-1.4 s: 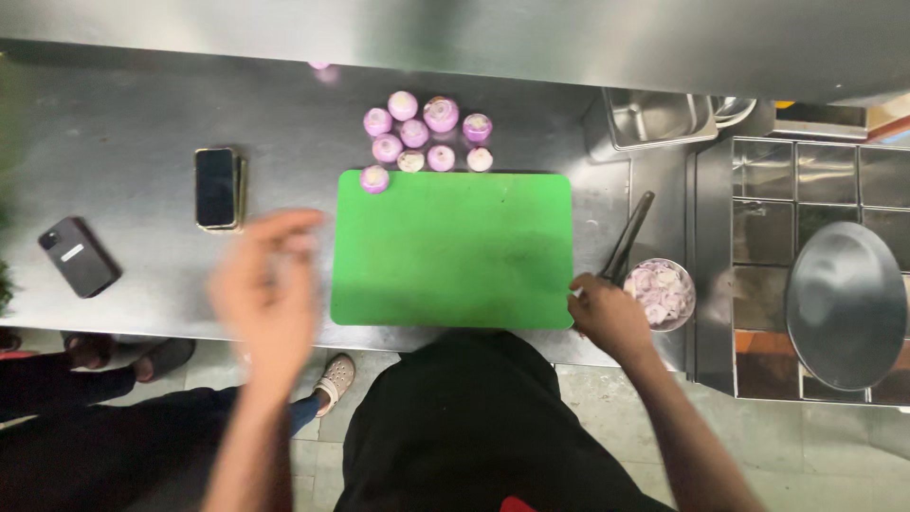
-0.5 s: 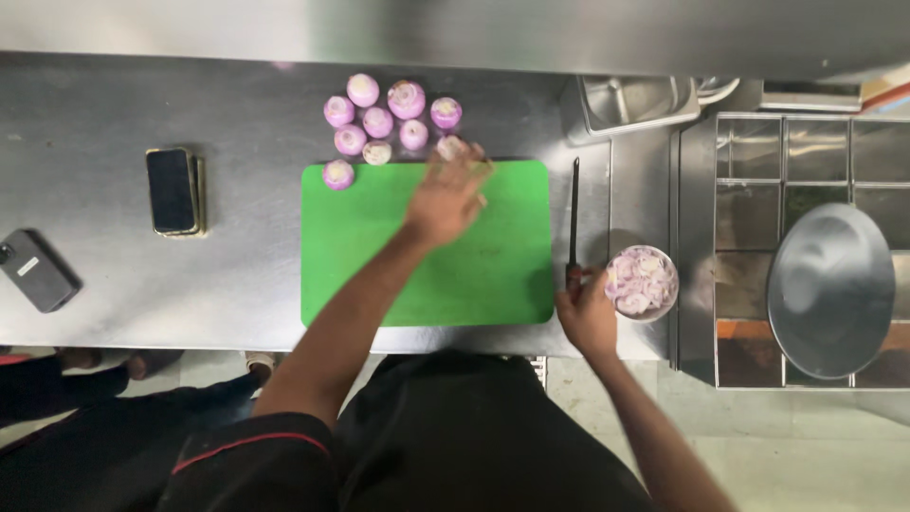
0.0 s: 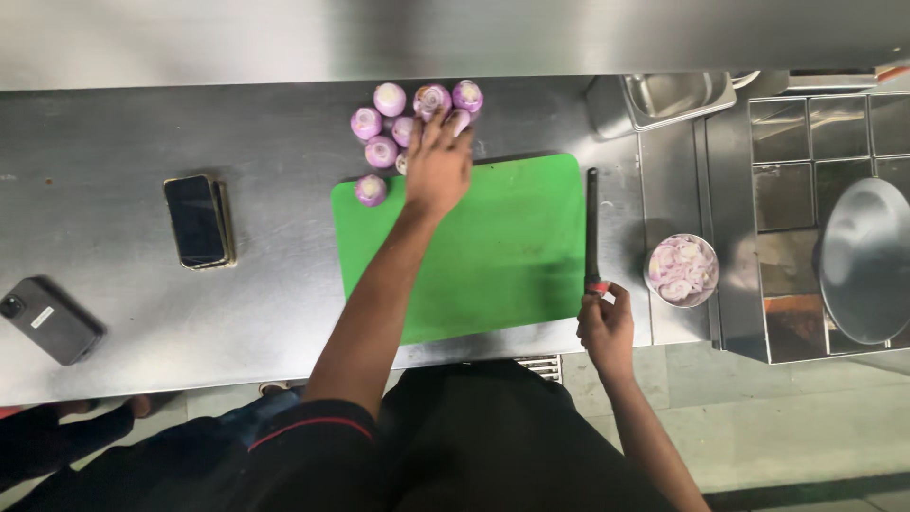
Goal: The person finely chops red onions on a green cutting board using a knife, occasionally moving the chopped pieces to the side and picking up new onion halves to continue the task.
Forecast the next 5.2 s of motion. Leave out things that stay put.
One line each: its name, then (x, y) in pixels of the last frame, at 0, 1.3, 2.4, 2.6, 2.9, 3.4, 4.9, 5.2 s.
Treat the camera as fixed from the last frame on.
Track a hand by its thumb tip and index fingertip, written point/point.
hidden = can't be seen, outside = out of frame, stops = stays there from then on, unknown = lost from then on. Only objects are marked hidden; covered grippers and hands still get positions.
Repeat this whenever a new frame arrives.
black knife: (591, 242) (510, 261) (470, 272) (470, 265) (485, 285) (466, 262) (491, 275) (483, 268)
peeled red onion: (370, 191) (371, 206) (442, 263) (442, 265) (444, 266) (444, 265) (448, 263) (452, 261)
left hand: (466, 153)/(466, 129) (376, 206)/(372, 184) (444, 277)/(441, 250) (442, 275)/(444, 252) (440, 271)/(444, 258) (444, 272)/(445, 256) (451, 280)/(451, 251) (456, 279)/(453, 250)
right hand: (588, 297)/(598, 288) (530, 314)/(532, 316) (486, 319)/(492, 313) (489, 314)/(500, 308) (509, 334)/(523, 329) (482, 316)/(497, 301) (503, 328)/(515, 325) (496, 322)/(509, 316)

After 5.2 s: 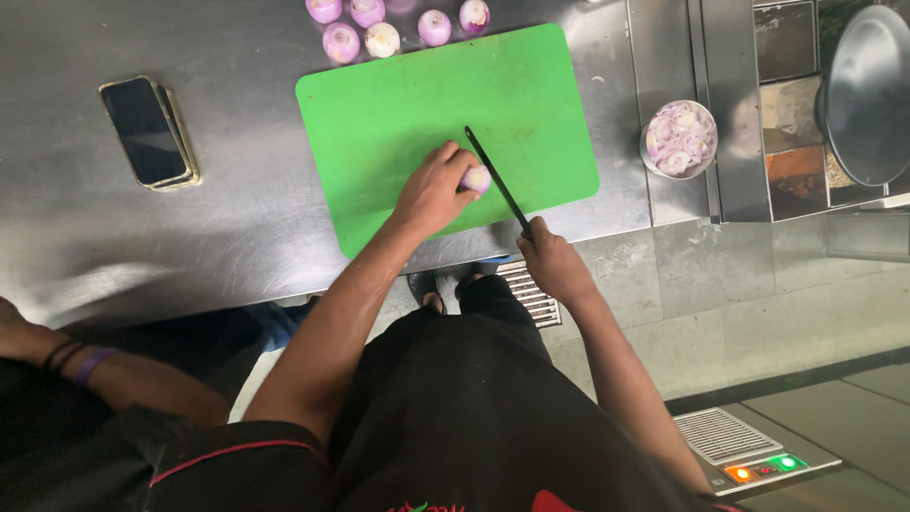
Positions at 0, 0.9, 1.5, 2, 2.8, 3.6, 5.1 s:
black knife: (500, 186) (491, 185) (485, 177) (490, 189) (516, 205) (492, 182) (507, 185)
right hand: (521, 241)/(533, 233) (511, 239)/(526, 221) (510, 231)/(519, 217) (518, 246)/(531, 227) (543, 262)/(559, 254) (510, 234)/(524, 220) (523, 241)/(540, 234)

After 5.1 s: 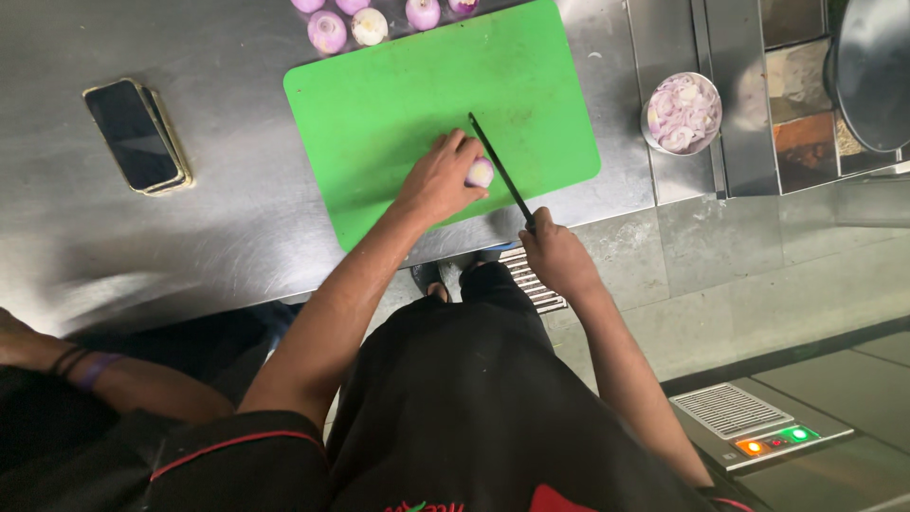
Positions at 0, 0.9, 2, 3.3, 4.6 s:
black knife: (505, 176) (499, 180) (490, 189) (530, 161) (511, 184)
peeled red onion: (478, 174) (477, 174) (478, 168) (460, 168) (469, 182)
left hand: (481, 196)/(474, 159) (481, 191)/(469, 163) (482, 188)/(469, 161) (476, 178)/(452, 156) (463, 226)/(442, 158)
right hand: (522, 233)/(539, 225) (532, 242)/(544, 231) (515, 241)/(523, 229) (560, 217)/(566, 210) (516, 244)/(524, 247)

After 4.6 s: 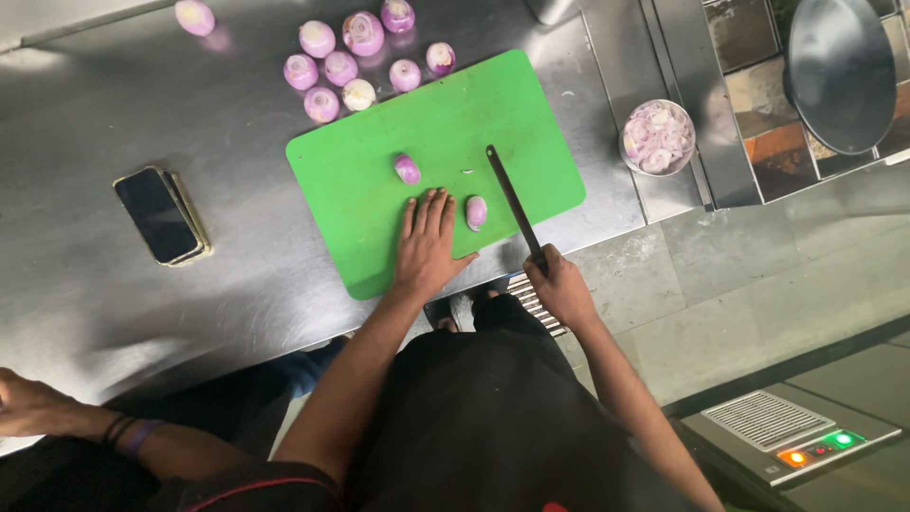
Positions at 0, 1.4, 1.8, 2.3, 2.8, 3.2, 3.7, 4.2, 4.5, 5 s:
black knife: (516, 209) (500, 207) (494, 205) (504, 214) (486, 196) (493, 209) (488, 206) (487, 204) stops
left hand: (476, 254)/(448, 193) (485, 218)/(483, 199) (491, 223)/(487, 204) (492, 221)/(487, 205) (492, 219)/(487, 204) (487, 217)/(484, 206) stops
right hand: (529, 266)/(537, 267) (534, 255)/(539, 242) (521, 255)/(531, 244) (539, 265)/(548, 257) (513, 245)/(522, 237) (522, 260)/(531, 247) (523, 261)/(526, 239) (519, 256)/(529, 245) (519, 255)/(525, 241) (514, 254)/(519, 246)

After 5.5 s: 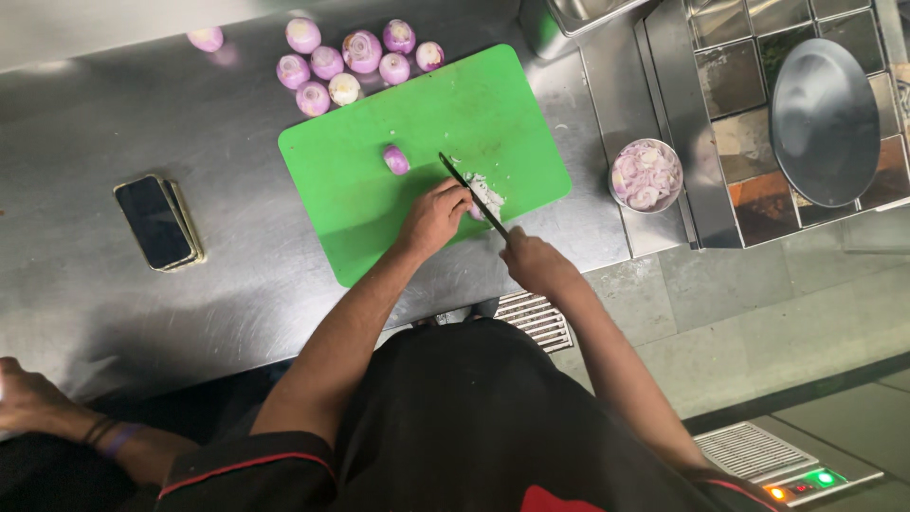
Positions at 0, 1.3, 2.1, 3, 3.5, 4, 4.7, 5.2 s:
black knife: (478, 201) (479, 200) (467, 182) (441, 152) (442, 171) (481, 203) (480, 213) (498, 196)
peeled red onion: (476, 208) (480, 204) (479, 197) (413, 177) (417, 184) (472, 210) (482, 212) (487, 213)
left hand: (469, 205)/(468, 202) (467, 200)/(470, 200) (464, 200)/(468, 196) (437, 182)/(410, 172) (424, 183)/(411, 177) (467, 225)/(466, 210) (477, 225)/(471, 219) (485, 227)/(475, 217)
right hand: (509, 256)/(521, 247) (506, 255)/(518, 246) (490, 239)/(499, 231) (462, 222)/(474, 208) (465, 237)/(477, 218) (511, 263)/(518, 244) (508, 264)/(521, 256) (514, 257)/(526, 254)

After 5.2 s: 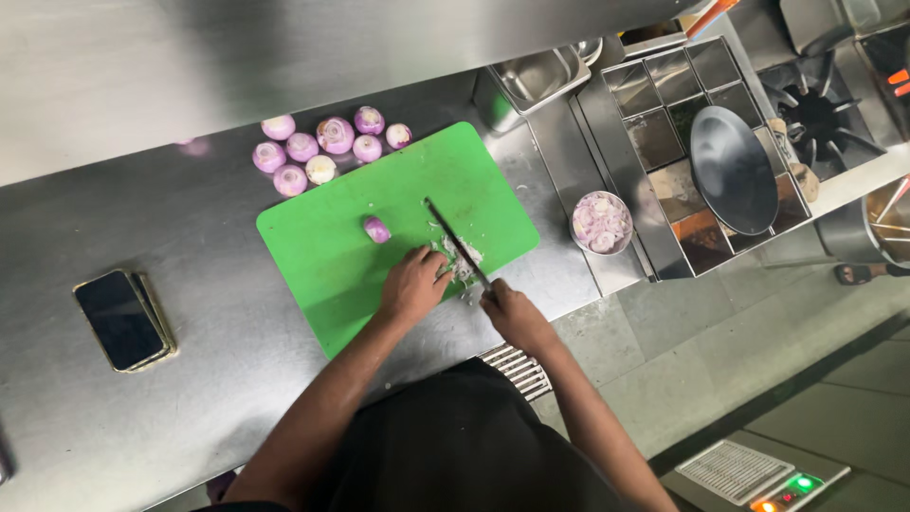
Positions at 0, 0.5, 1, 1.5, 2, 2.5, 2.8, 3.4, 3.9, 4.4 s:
black knife: (461, 247) (484, 244) (451, 263) (443, 268) (426, 258) (416, 248) (413, 249) (412, 261) (416, 266) (414, 270)
peeled red onion: (452, 263) (456, 257) (447, 261) (448, 259) (461, 245) (462, 247) (455, 245) (457, 251) (444, 256) (444, 256)
left hand: (452, 276)/(442, 268) (460, 267)/(454, 263) (441, 279)/(431, 271) (439, 276)/(434, 272) (433, 269)/(431, 262) (421, 267)/(420, 260) (414, 268)/(412, 261) (415, 268)/(414, 262) (418, 282)/(415, 280) (408, 280)/(408, 278)
right hand: (482, 300)/(492, 297) (497, 301)/(500, 297) (479, 311)/(486, 296) (475, 315)/(485, 304) (458, 315)/(468, 291) (455, 312)/(458, 283) (453, 316)/(456, 290) (457, 316)/(461, 299) (445, 313)/(454, 305) (446, 319)/(456, 311)

